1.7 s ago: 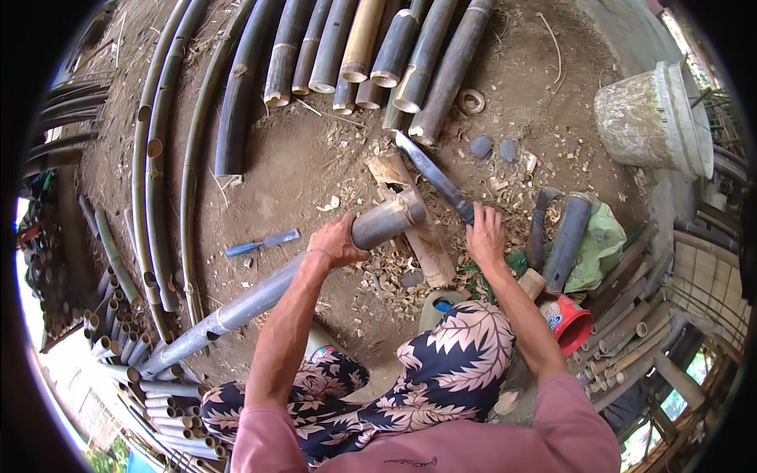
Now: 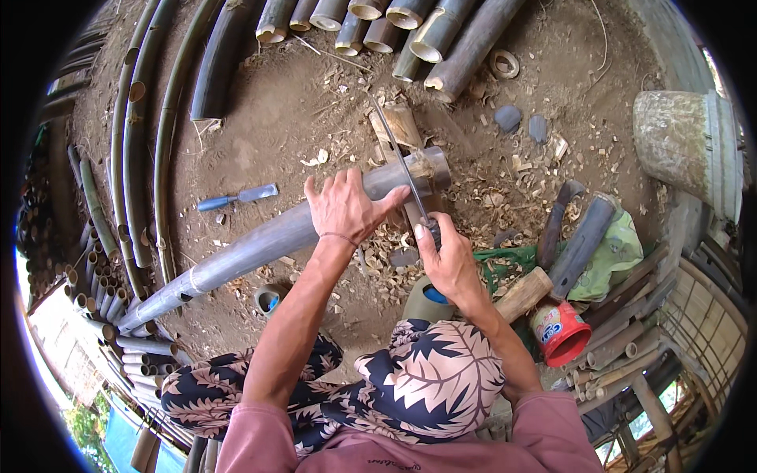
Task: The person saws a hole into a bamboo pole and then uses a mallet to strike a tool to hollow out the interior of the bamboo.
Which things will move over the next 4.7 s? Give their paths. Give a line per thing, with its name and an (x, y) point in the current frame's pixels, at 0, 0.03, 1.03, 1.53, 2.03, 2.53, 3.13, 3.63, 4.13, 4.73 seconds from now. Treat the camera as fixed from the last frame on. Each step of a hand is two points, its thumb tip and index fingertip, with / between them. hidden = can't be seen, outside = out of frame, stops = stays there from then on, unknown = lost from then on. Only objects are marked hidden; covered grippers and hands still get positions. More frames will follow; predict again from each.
long grey bamboo pole: (278, 238) (278, 238) (268, 243) (280, 240) (274, 237) (273, 245) (279, 245) (275, 247) (265, 253) (279, 248)
machete: (407, 175) (408, 175) (407, 194) (405, 196) (404, 198) (402, 205) (403, 207) (420, 199) (406, 209) (406, 208)
left hand: (404, 192)/(358, 180) (405, 191)/(358, 180) (364, 230)/(356, 184) (365, 220)/(351, 181) (359, 226)/(350, 187) (365, 233)/(350, 183) (358, 227)/(353, 187) (361, 232)/(353, 189) (361, 240)/(357, 193) (367, 232)/(359, 184)
right hand: (420, 230)/(429, 219) (420, 230)/(429, 219) (411, 243)/(425, 239) (410, 246)/(424, 244) (410, 248)/(424, 247) (409, 251)/(423, 248) (408, 250)/(423, 248) (419, 253)/(428, 248) (415, 258)/(423, 254) (413, 255)/(424, 253)

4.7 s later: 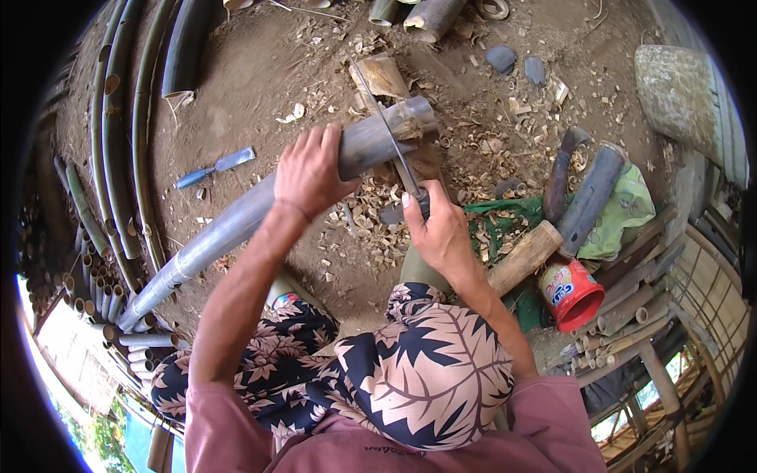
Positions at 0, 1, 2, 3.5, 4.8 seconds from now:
long grey bamboo pole: (258, 206) (260, 206) (236, 214) (232, 223) (208, 245)
machete: (394, 142) (390, 148) (389, 152) (390, 156) (509, 151)
left hand: (353, 178)/(340, 124) (347, 178)/(326, 130) (340, 187)/(327, 134) (336, 189)/(332, 140) (336, 167)/(322, 134)
right hand: (406, 196)/(419, 195) (401, 202)/(419, 201) (400, 208)/(417, 204) (399, 207)/(417, 204) (495, 194)/(524, 182)

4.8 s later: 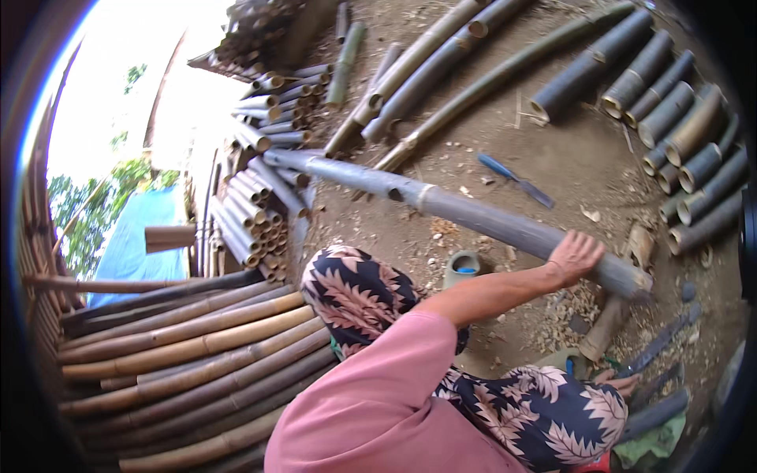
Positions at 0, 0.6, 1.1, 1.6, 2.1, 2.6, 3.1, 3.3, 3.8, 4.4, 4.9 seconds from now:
long grey bamboo pole: (455, 209) (485, 214) (472, 209) (503, 224) (612, 254) (554, 240) (553, 235) (546, 230) (538, 221) (396, 178) (398, 183)
machete: (651, 350) (637, 332) (637, 332) (633, 334) (596, 454) outside (636, 384) (635, 352) stops
tan support log: (613, 310) (604, 292) (602, 289) (622, 308) stops
blue-handled chisel: (516, 180) (516, 180) (516, 180) (531, 167) (640, 181) stops
left hand: (580, 267)/(597, 243) (570, 269)/(587, 242) (582, 261)/(587, 228) (511, 160)/(517, 159) (601, 269)/(613, 245) (595, 255)/(608, 236) (612, 281)/(623, 249) (612, 283)/(624, 252) (615, 282)/(631, 260) (642, 287)/(633, 270) (630, 296)/(623, 279)
right hand: (621, 368)/(640, 375) (584, 318)/(611, 318) (581, 322)/(606, 316) (596, 357)/(614, 360) outside outside (598, 389)/(609, 404) (598, 361)/(609, 379) (412, 219)/(412, 233) (457, 192)/(450, 199) (454, 198)/(451, 206)

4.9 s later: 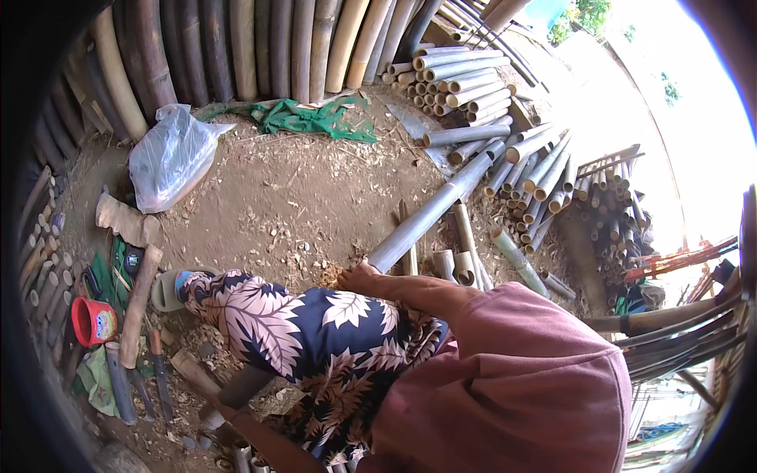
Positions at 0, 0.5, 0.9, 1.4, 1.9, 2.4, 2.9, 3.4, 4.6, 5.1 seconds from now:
long grey bamboo pole: (388, 252) (390, 248) (247, 379) (246, 387) (234, 394) stops
machete: (161, 376) (161, 376) (161, 376) (161, 376) (163, 375) (163, 376) (166, 379) (167, 402) (165, 379) (164, 381)
left hand: (207, 386)/(220, 381) (212, 386)/(225, 378) (214, 391)/(224, 395) (221, 381)/(234, 392) (247, 430)/(266, 424) (251, 449)/(250, 440) (255, 440)/(273, 435) (267, 455)/(246, 446) (205, 443)/(206, 464) (203, 443)/(215, 462)
right hand: (346, 288)/(342, 279) (344, 287)/(342, 279) (234, 381)/(220, 376) (181, 320)/(161, 326) (162, 324)/(150, 337) (169, 321)/(152, 332) (171, 324)/(155, 337) (173, 360)/(156, 368) (175, 343)/(166, 344) (168, 339)/(152, 346)

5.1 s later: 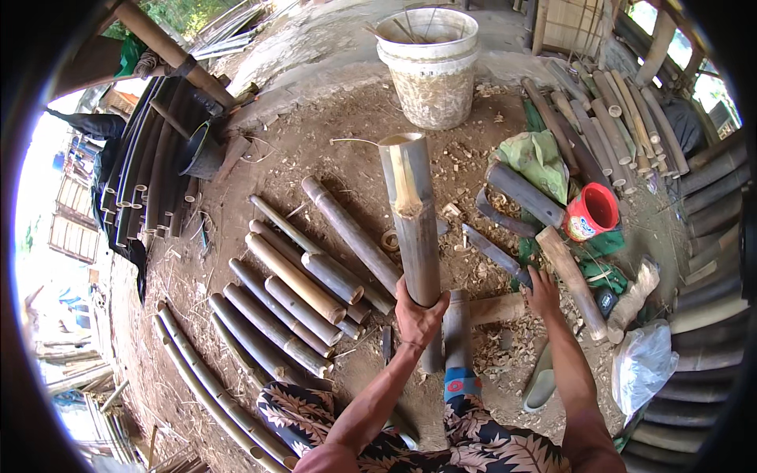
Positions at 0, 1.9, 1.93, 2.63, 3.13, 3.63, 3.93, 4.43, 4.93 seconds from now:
machete: (502, 258) (546, 309) (545, 309) (526, 337) (549, 330) (515, 303) (445, 266) (413, 283) (418, 313)
short grey bamboo tube: (413, 221) (392, 329) (392, 328) (402, 329) (368, 345) (313, 247) (331, 239) stops
left hand: (446, 292)/(414, 272) (392, 372)/(354, 318) (392, 373)/(354, 317) (406, 383)/(366, 326) (404, 351)/(379, 315) (331, 250)/(308, 250) (458, 302)/(467, 308) (382, 315)/(378, 298) (401, 316)/(378, 317)
right hand: (527, 287)/(532, 265) (543, 347)/(543, 345) (543, 347)/(544, 346) (553, 349)/(553, 342) (570, 338)/(576, 334) (526, 344)/(532, 312) (477, 315)/(499, 273) (573, 316)/(587, 295) (572, 337)/(569, 321)

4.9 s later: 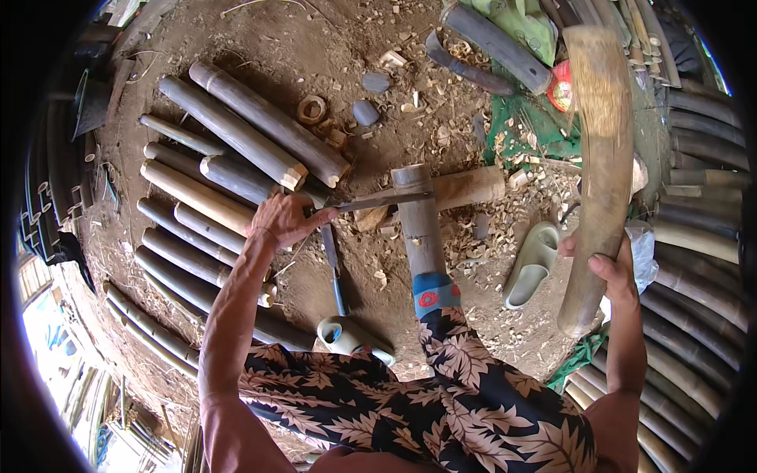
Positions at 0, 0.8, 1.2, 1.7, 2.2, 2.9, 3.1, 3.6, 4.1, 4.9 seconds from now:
machete: (361, 203) (366, 207) (365, 205) (368, 209) (361, 186) (367, 259) (368, 259) (357, 252) (368, 248) (362, 249)
wooden club mallet: (603, 177) (475, 146) (480, 138) (572, 139) (598, 152) (534, 171) (528, 174) (465, 257) (463, 346) (486, 258)
left hand: (338, 215)/(309, 218) (337, 218)/(308, 227) (337, 217)/(307, 233) (338, 221)/(305, 233) (339, 189)/(310, 188) (336, 277)/(327, 265) (335, 278)/(327, 265) (332, 260)/(323, 255) stops
right hand: (592, 258)/(578, 225) (499, 201)/(515, 136) (500, 193)/(512, 135) (504, 192)/(534, 137) (556, 222)/(579, 171) (526, 248)/(549, 189) (522, 250)/(543, 190) (501, 246)/(475, 231) (488, 289)/(468, 282) (495, 284)/(485, 262)

